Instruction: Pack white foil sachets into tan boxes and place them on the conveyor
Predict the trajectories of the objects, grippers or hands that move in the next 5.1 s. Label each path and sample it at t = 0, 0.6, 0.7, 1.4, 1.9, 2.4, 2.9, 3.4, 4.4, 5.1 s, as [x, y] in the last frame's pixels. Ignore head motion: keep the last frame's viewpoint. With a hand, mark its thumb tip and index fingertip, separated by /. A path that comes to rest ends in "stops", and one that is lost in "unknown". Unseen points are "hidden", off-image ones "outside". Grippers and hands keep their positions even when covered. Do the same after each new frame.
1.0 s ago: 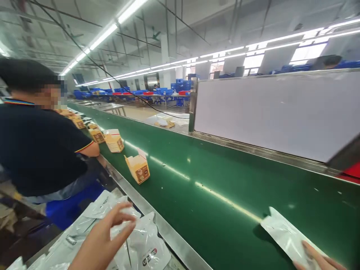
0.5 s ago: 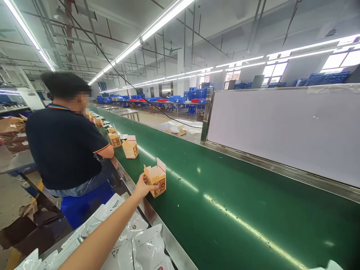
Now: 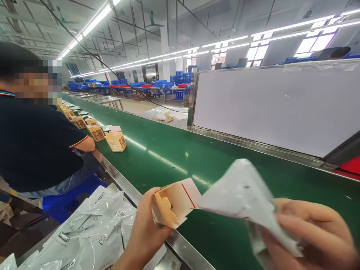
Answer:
tan cardboard box: [173, 204] [203, 228] [201, 228] [221, 231] hidden hidden hidden hidden hidden hidden
tan cardboard box: [116, 140] [116, 140] [116, 140] [116, 140] [116, 140] [116, 140] [116, 140] [153, 151] [221, 225] hidden
white foil sachet: [141, 242] [141, 242] [141, 242] [141, 242] [141, 242] [137, 233] [180, 206] [223, 184] hidden hidden
left hand: [167, 218]/[160, 190] [188, 233]/[183, 207] [187, 233]/[181, 206] [216, 250]/[198, 213] unknown

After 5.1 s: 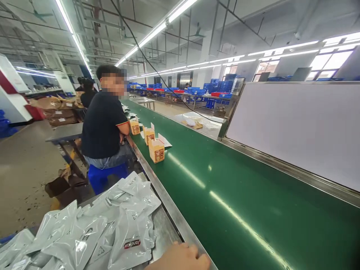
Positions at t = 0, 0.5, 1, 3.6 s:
white foil sachet: [132, 236] [130, 232] [191, 196] hidden
left hand: outside/[202, 269] [191, 248]/[187, 239] [163, 169]/[152, 162] unknown

